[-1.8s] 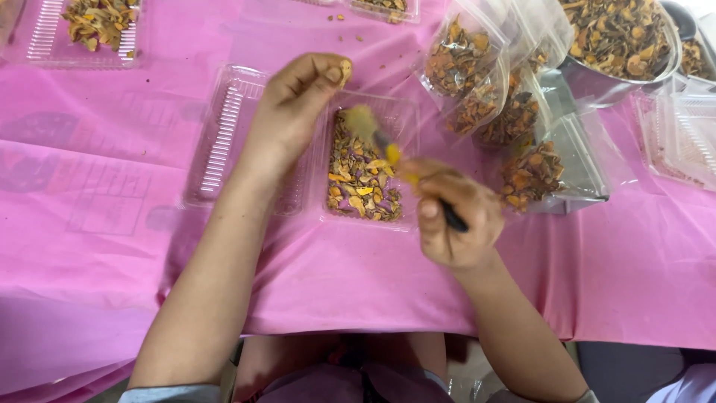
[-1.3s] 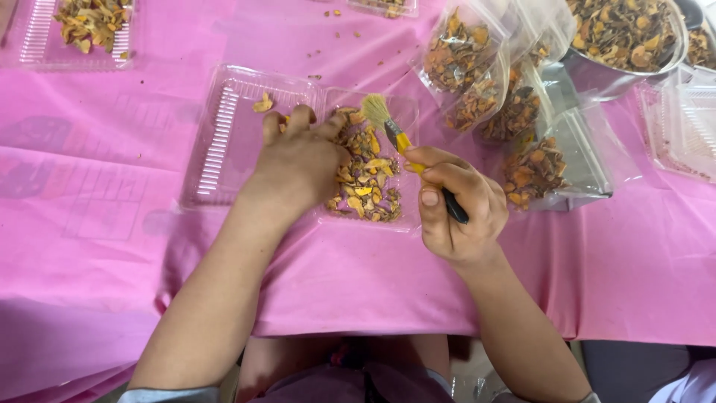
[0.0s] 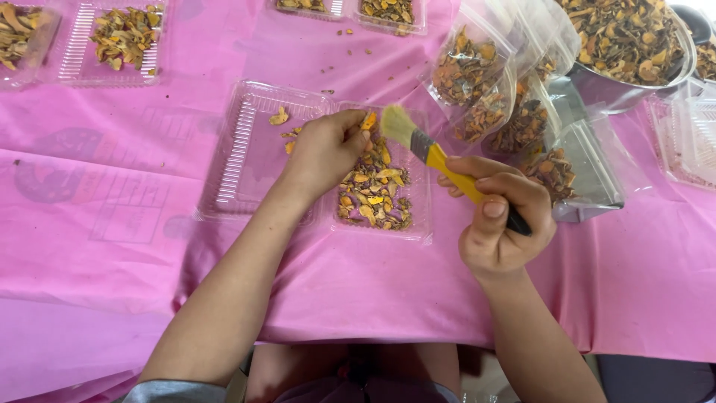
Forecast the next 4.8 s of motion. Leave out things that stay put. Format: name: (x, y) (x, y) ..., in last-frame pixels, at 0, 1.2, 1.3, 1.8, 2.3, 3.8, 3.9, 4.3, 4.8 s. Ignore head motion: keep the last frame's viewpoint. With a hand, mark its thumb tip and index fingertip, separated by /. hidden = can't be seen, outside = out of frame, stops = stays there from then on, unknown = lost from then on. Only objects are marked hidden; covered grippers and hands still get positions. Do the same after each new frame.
yellow-handled paintbrush: (443, 163) (422, 162) (440, 177) (457, 153) (462, 159) (472, 151) (452, 147) (420, 146) hidden
bright orange dried slice: (368, 121) (376, 110) (377, 109) (372, 115) (368, 100) hidden hidden hidden hidden
pale dried slice: hidden hidden hidden hidden hidden (380, 129) (377, 129) (357, 108) hidden
left hand: (374, 140)/(372, 126) (362, 129)/(377, 129) (368, 116)/(374, 107) (365, 118)/(378, 98) (357, 113)/(372, 100) (379, 130)/(382, 135) (374, 129)/(383, 130) (359, 113)/(368, 111) (361, 137)/(350, 125)
right hand: (499, 202)/(479, 187) (467, 193)/(458, 183) (507, 185)/(485, 186) (531, 200)/(508, 183) (543, 190)/(522, 182) (530, 174)/(515, 166) (507, 175)/(494, 163) (482, 137)/(462, 133) unknown

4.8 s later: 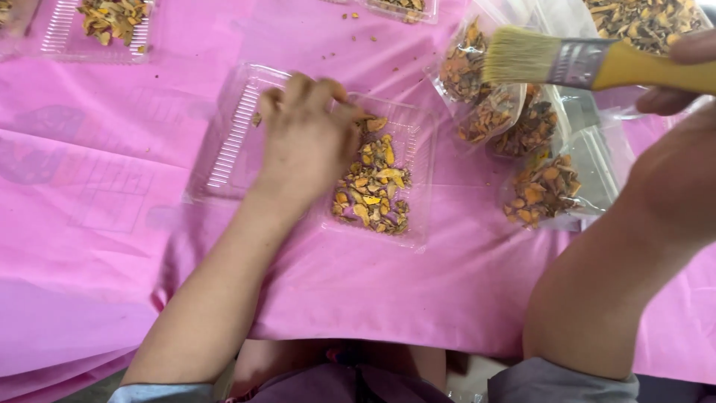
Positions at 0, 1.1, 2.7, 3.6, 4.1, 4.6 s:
yellow-handled paintbrush: hidden (511, 110) (417, 124) (478, 92) (514, 87) (551, 82)
round orange dried slice: hidden hidden (361, 88) (306, 82) hidden hidden
left hand: (362, 127)/(351, 114) (389, 138)/(384, 138) (357, 90)/(369, 86) (297, 83)/(307, 87) (371, 155)/(383, 152) (387, 127)/(377, 123)

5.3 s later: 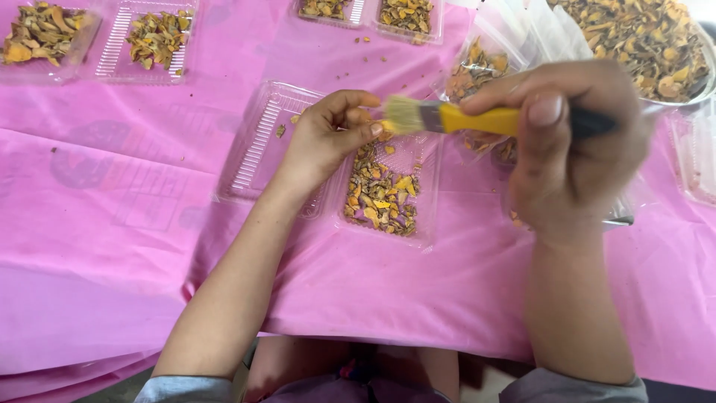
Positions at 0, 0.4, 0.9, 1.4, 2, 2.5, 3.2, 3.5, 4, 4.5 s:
yellow-handled paintbrush: (475, 119) (442, 125) (442, 130) (455, 118) (594, 109) (536, 120) (476, 122) (454, 132) (435, 120) (467, 144)
long yellow-orange dried slice: (384, 127) (377, 124) (377, 122) (379, 132) (314, 138) hidden hidden hidden hidden hidden
curled tan dried slice: hidden hidden hidden hidden hidden (392, 140) (391, 132) (384, 137) (377, 131) (386, 130)
left hand: (377, 132)/(379, 103) (365, 114)/(374, 100) (362, 111)/(371, 103) (360, 119)/(378, 123) (397, 199)/(386, 180) (391, 139)/(396, 127) (387, 135)/(393, 112) (379, 145)/(387, 108) (382, 133)/(373, 83) (382, 138)/(385, 92)
right hand: (544, 98)/(519, 94) (521, 157)/(489, 121) (451, 99)/(452, 110) (466, 67)/(452, 99) (691, 115)/(600, 98) (648, 80)/(556, 102) (528, 92)/(509, 93) (493, 104)/(476, 107) (471, 109)/(442, 105) (516, 159)/(507, 139)

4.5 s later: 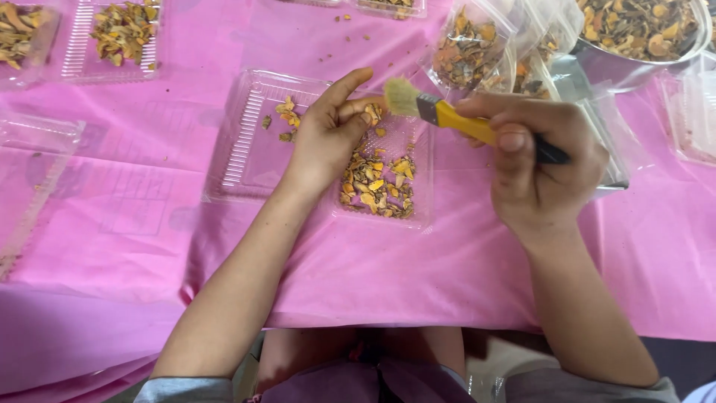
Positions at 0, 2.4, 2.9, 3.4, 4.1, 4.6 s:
yellow-handled paintbrush: (459, 121) hidden hidden (660, 220) (424, 166) (455, 138)
left hand: (369, 121)/(369, 72) (359, 166)/(357, 156) (359, 168)/(358, 163) (384, 125)/(385, 117) (373, 109)/(373, 98) (312, 112)/(321, 107)

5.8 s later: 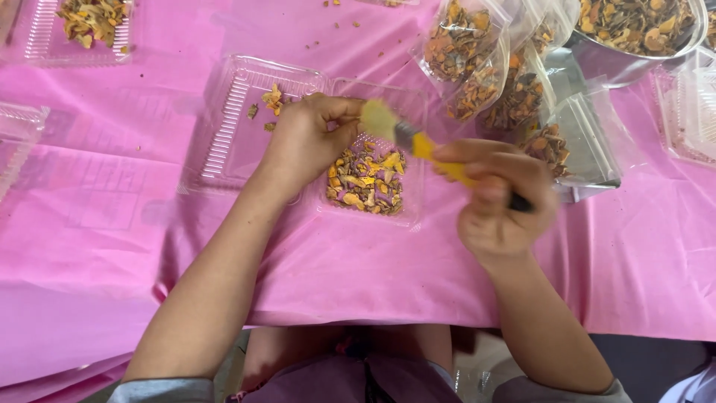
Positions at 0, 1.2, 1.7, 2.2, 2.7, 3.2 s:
yellow-handled paintbrush: (433, 151) (461, 143) (419, 158) (419, 124) (440, 115) (433, 115)
left hand: (364, 131)/(373, 118) (363, 114)/(370, 95) (357, 103)/(361, 89) (336, 113)/(333, 120) (355, 117)/(357, 114) (355, 113)/(363, 122)
right hand: (486, 182)/(461, 172) (543, 193)/(527, 175) (455, 173)/(445, 171) (435, 142)/(430, 125) (453, 135)/(448, 116) (443, 137)/(442, 118)

